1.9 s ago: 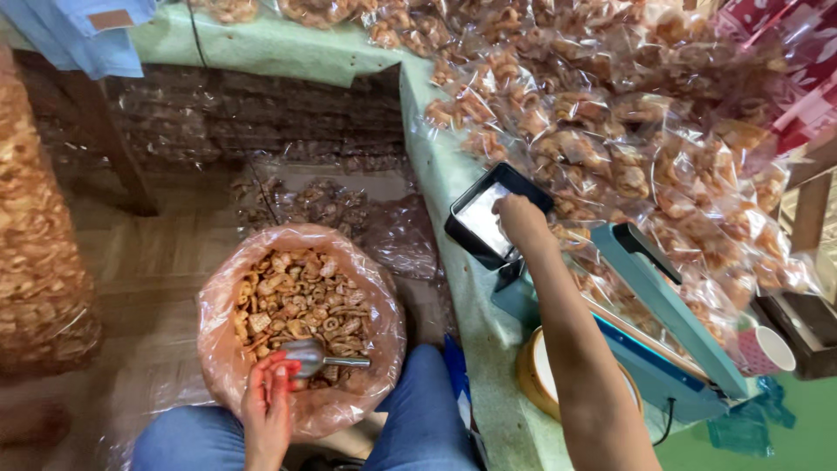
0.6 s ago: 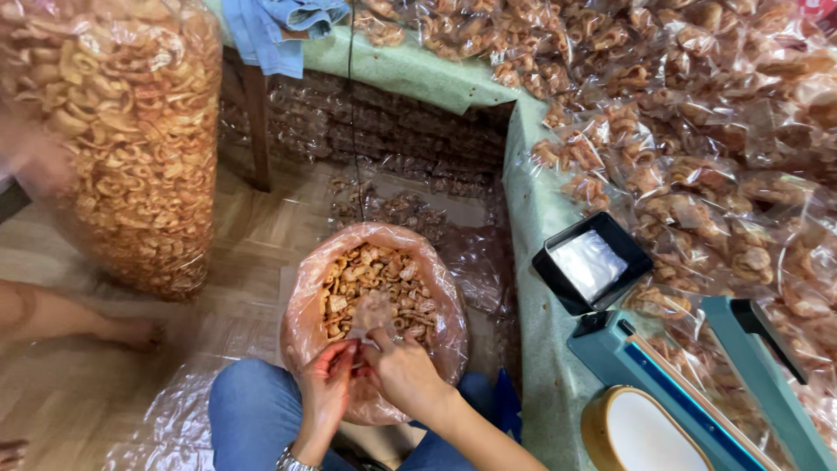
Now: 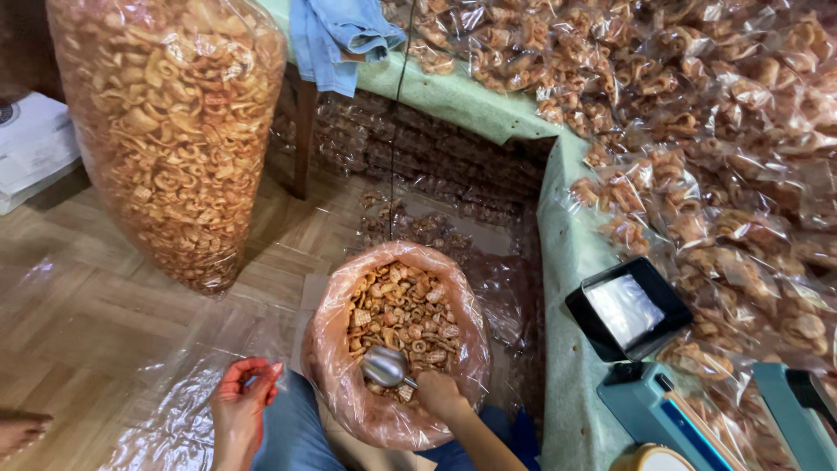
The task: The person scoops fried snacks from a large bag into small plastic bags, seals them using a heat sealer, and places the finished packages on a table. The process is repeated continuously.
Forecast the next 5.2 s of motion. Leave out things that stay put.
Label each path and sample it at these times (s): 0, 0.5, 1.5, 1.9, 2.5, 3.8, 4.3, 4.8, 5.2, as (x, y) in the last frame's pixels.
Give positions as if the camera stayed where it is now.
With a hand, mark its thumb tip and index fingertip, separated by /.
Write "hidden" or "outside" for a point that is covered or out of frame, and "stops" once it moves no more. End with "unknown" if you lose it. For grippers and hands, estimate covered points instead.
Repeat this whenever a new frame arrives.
metal scoop: (387, 368) (400, 339) (396, 355) (398, 365) (402, 374) (445, 339) (451, 341) (457, 341) (463, 338)
small clear plastic bag: (259, 351) (250, 366) (362, 426) (367, 429) (364, 437) (389, 325) (417, 334) (426, 338) (431, 339)
left hand: (278, 364)/(268, 357) (267, 367)/(264, 363) (386, 394)/(393, 393) (390, 393)/(396, 389) (382, 401)/(385, 395) (392, 314)/(393, 308) (406, 320)/(408, 315) (417, 323)/(416, 321) (422, 325)/(422, 324)
right hand: (420, 382)/(420, 381) (423, 353)/(419, 333) (429, 366)/(420, 352) (425, 364)/(414, 366) (421, 388)/(411, 379) (469, 376)/(464, 362) (474, 363)/(475, 354) (485, 347)/(481, 330) (484, 334)/(479, 317)

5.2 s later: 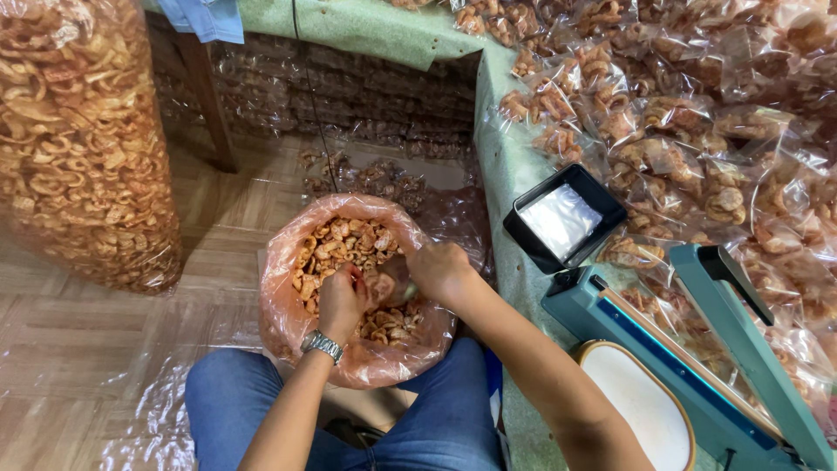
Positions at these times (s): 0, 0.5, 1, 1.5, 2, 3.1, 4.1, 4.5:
metal scoop: (395, 281) (398, 289) (366, 319) stops
small clear plastic bag: (374, 288) (327, 283) (341, 282) (338, 296) (346, 300) (355, 314) (310, 325) (319, 307)
left hand: (362, 277)/(362, 275) (321, 264)/(322, 260) (327, 271)/(328, 267) (357, 340)/(321, 259) (329, 321)/(313, 272) (332, 333)/(337, 285) (317, 347)/(318, 310) (336, 346)/(328, 302)
right hand: (424, 272)/(418, 256) (432, 288)/(435, 293) (360, 301)/(364, 267) (366, 295)/(362, 285) (393, 311)/(389, 300) (363, 311)/(363, 304) (382, 288)/(376, 283) (366, 281)/(362, 274)

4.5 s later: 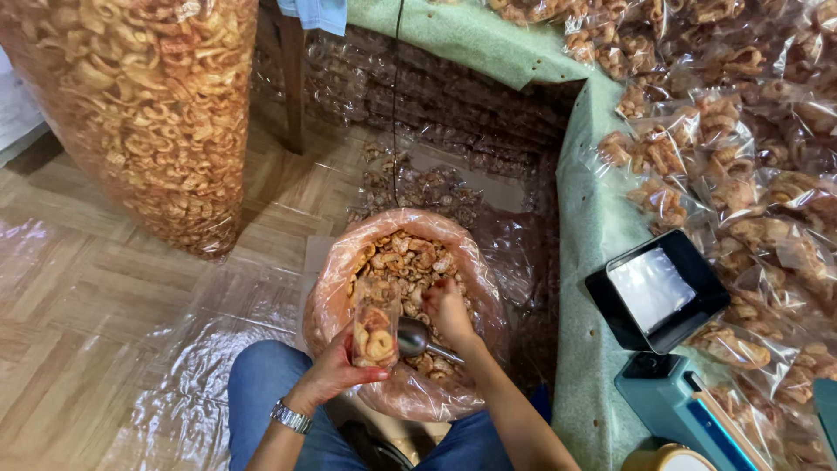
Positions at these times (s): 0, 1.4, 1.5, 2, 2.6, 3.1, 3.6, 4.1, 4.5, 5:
small clear plastic bag: (374, 328) (443, 367) (466, 374) outside outside outside (563, 395) (446, 377) (393, 347) (660, 470)
left hand: (385, 375)/(383, 324) (425, 418)/(441, 331) (455, 429)/(464, 328) outside outside/(734, 453) outside (546, 413)/(558, 355) (417, 388)/(405, 337) (424, 384)/(389, 331) outside/(651, 410)
right hand: (421, 304)/(418, 295) (463, 386)/(475, 290) (462, 393)/(492, 300) outside outside outside (655, 422)/(653, 408) (509, 402)/(510, 377) (514, 344)/(534, 296) outside/(673, 416)

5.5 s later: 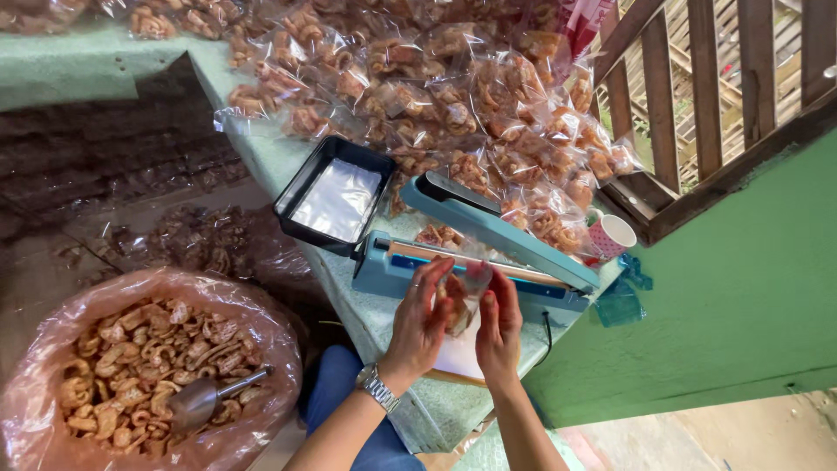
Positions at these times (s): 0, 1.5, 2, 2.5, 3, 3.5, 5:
small clear plastic bag: (460, 298) (446, 304) (445, 302) (445, 308) (445, 308) (456, 304) (339, 329)
teal heat sealer: (484, 255) (484, 255) (482, 262) (477, 270) (477, 273) (479, 279) (492, 252)
left hand: (456, 299)/(447, 260) (425, 249)/(415, 243) (433, 245)/(438, 254) (443, 207)/(454, 206) (418, 287)/(413, 280) (472, 306)/(460, 278) (361, 383)/(345, 332)
right hand: (486, 294)/(487, 266) (475, 277)/(470, 269) (492, 288)/(485, 275) (417, 194)/(438, 158) (393, 210)/(402, 221) (394, 213)/(407, 230) (385, 346)/(382, 268)

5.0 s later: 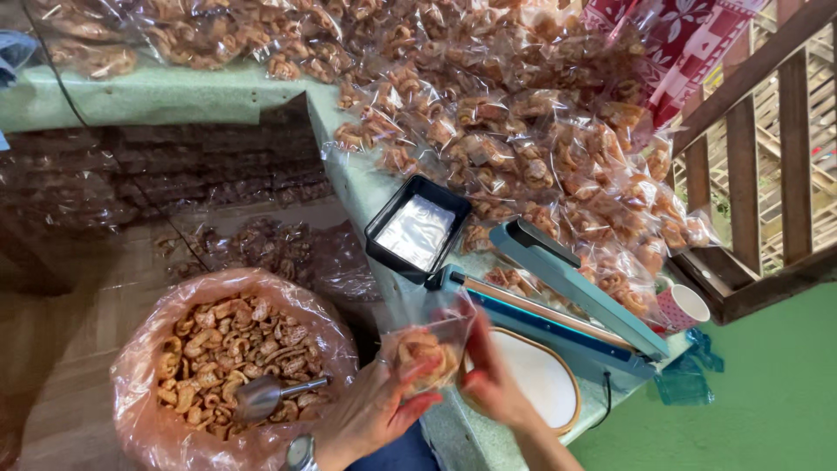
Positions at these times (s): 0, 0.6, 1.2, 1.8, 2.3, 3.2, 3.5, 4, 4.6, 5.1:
metal scoop: (265, 396) (265, 396) (265, 396) (265, 396) (265, 396) (248, 407) (225, 393) (223, 389) (228, 360) (234, 349)
small clear plastic bag: (425, 351) (410, 374) hidden hidden hidden hidden hidden hidden hidden hidden
small clear plastic bag: hidden hidden hidden (414, 229) (233, 379) outside outside outside outside outside
left hand: (439, 405)/(433, 354) (230, 412)/(224, 378) (283, 425)/(262, 382) (258, 431)/(250, 397) (223, 399)/(225, 390) outside outside outside outside outside/(150, 470)
right hand: (466, 375)/(465, 302) (432, 399)/(407, 350) (415, 255)/(412, 233) (429, 215)/(429, 216) (244, 403)/(233, 390) (263, 410)/(263, 413) (240, 404)/(247, 415) (234, 395)/(239, 398) (228, 389)/(241, 381) (234, 376)/(244, 360)

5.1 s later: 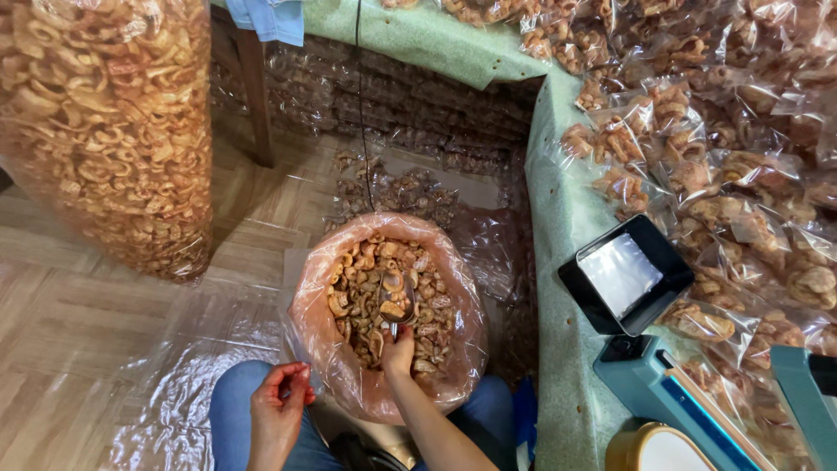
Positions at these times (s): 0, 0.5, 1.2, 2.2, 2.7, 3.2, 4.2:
metal scoop: (396, 296) (394, 300) (412, 314) (375, 355) (375, 355) (375, 355) hidden
small clear plastic bag: (298, 360) (342, 314) (390, 304) (351, 311) (373, 314) (378, 315) (476, 350)
left hand: (306, 369)/(309, 363) (331, 306)/(334, 301) (371, 306)/(375, 292) (338, 311)/(340, 306) (356, 319)/(355, 316) (360, 310)/(360, 307) (480, 406)/(489, 356)
right hand: (384, 317)/(396, 308) (412, 339)/(413, 320) (454, 334)/(451, 322) (435, 326)/(427, 305) (423, 302)/(420, 282) (383, 340)/(383, 307) (551, 365)/(556, 322)

